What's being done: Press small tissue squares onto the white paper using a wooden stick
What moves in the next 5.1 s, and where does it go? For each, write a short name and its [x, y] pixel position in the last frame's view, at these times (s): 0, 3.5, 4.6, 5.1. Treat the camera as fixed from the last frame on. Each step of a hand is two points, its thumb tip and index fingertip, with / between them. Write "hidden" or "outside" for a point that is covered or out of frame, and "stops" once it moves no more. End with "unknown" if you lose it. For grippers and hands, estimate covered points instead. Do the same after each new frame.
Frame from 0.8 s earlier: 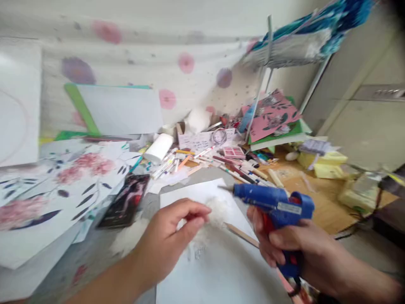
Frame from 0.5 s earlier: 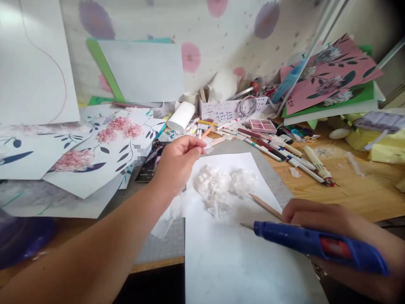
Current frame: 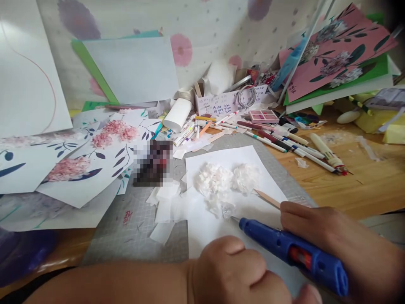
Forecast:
blue hot glue gun: [294, 252] hidden [352, 139] [352, 139]
pointed wooden stick: [270, 200] [274, 202] hidden [249, 242]
small white tissue square: hidden [186, 189] [218, 225] [225, 223]
right hand: [295, 257]/[292, 253] [288, 205]/[273, 195] unknown

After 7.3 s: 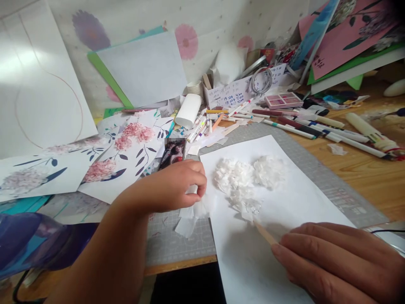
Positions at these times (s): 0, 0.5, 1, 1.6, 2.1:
small white tissue square: [202, 205] [249, 214] [245, 213] [247, 207] [248, 211]
left hand: [197, 194]/[198, 201] [238, 204]/[239, 207] [239, 203]/[242, 208] [241, 207]/[253, 207] [233, 203]/[241, 211]

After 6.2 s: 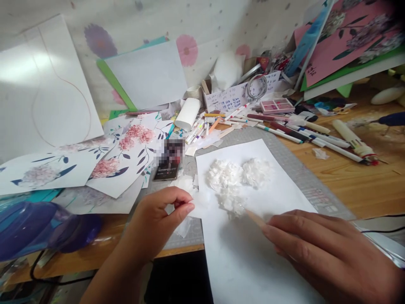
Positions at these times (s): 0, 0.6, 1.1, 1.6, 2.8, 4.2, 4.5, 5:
pointed wooden stick: [258, 221] [274, 252] [257, 223] [254, 222] [253, 214] [247, 223] stops
small white tissue square: [202, 203] [250, 224] [243, 214] [238, 210] [236, 208] hidden hidden hidden
small white tissue square: hidden hidden hidden hidden hidden hidden [197, 203] [238, 213]
left hand: [189, 205]/[188, 210] [238, 216]/[241, 224] [230, 212]/[237, 221] [227, 214]/[239, 206] [227, 210]/[234, 211] [196, 199]/[200, 202] [194, 194]/[191, 199] [236, 208]/[232, 211]
right hand: [292, 252]/[260, 230] [313, 285]/[283, 266] [294, 251]/[261, 235] [283, 258]/[255, 237] [285, 234]/[262, 222] [282, 246]/[254, 234] stops

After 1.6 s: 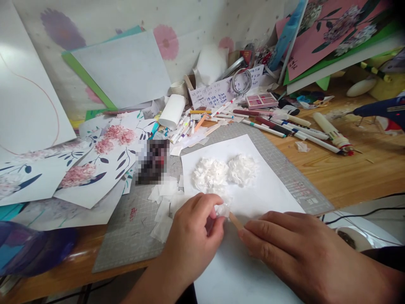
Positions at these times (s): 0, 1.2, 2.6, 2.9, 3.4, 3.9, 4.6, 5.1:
pointed wooden stick: [237, 223] [235, 216] [230, 225] [231, 225] [232, 225] [234, 215] [230, 214] [240, 213]
small white tissue square: hidden hidden hidden [180, 207] [223, 214] [225, 210] [218, 205] [225, 213]
left hand: [212, 216]/[223, 207] [212, 212]/[219, 212] [180, 203]/[185, 205] [176, 198]/[174, 204] [220, 209]/[216, 213] [217, 208]/[214, 212] [215, 207]/[225, 203] [210, 209]/[219, 215]
right hand: [265, 260]/[238, 239] [266, 234]/[243, 223] [265, 245]/[237, 236] [264, 244]/[237, 236] [265, 247]/[238, 237] [265, 236]/[243, 223] [255, 233]/[237, 229] [269, 235]/[248, 223]

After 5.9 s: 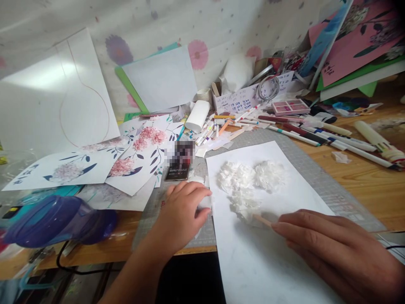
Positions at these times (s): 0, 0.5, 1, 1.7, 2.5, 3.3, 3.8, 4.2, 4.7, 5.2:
pointed wooden stick: [265, 222] [265, 222] [265, 222] [267, 222] [265, 210] [279, 211] [267, 215] [263, 219] [265, 218] [262, 223]
small white tissue square: hidden [206, 203] [203, 200] [253, 209] [253, 213] [253, 215] [252, 216] [251, 211] [251, 215] hidden
left hand: [204, 207]/[210, 198] [199, 206]/[206, 204] [191, 194]/[196, 192] [244, 202]/[246, 202] [242, 204]/[249, 204] [234, 207]/[246, 211] [235, 208]/[245, 209] [243, 206]/[255, 207] [233, 205]/[243, 210] [194, 200]/[197, 194]
right hand: [297, 246]/[274, 231] [299, 247]/[273, 232] [300, 246]/[274, 233] [298, 241]/[271, 229] [294, 227]/[274, 218] [307, 228]/[292, 221] [297, 232]/[278, 224] [292, 240]/[270, 230] [298, 238]/[276, 226] [296, 246]/[271, 234]

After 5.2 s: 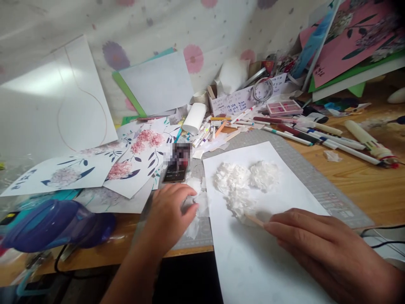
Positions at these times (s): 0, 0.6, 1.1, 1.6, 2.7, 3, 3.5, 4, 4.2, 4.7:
pointed wooden stick: [256, 221] [256, 222] [257, 221] [258, 221] [266, 215] [259, 211] [260, 213] [264, 215] stops
small white tissue square: hidden [199, 195] [210, 204] [205, 199] [251, 214] [251, 213] [251, 214] [249, 218] stops
left hand: [191, 201]/[194, 196] [196, 198]/[206, 197] [199, 196]/[201, 203] [203, 190]/[200, 197] [239, 202]/[239, 211] [239, 204]/[242, 212] [235, 210]/[244, 219] [204, 198]/[208, 195] [203, 192]/[207, 182] [212, 209]/[216, 199]
right hand: [288, 243]/[265, 232] [288, 243]/[264, 233] [289, 244]/[265, 234] [288, 242]/[266, 235] [302, 237]/[279, 226] [288, 231]/[271, 224] [289, 232]/[270, 225] [297, 232]/[272, 222] stops

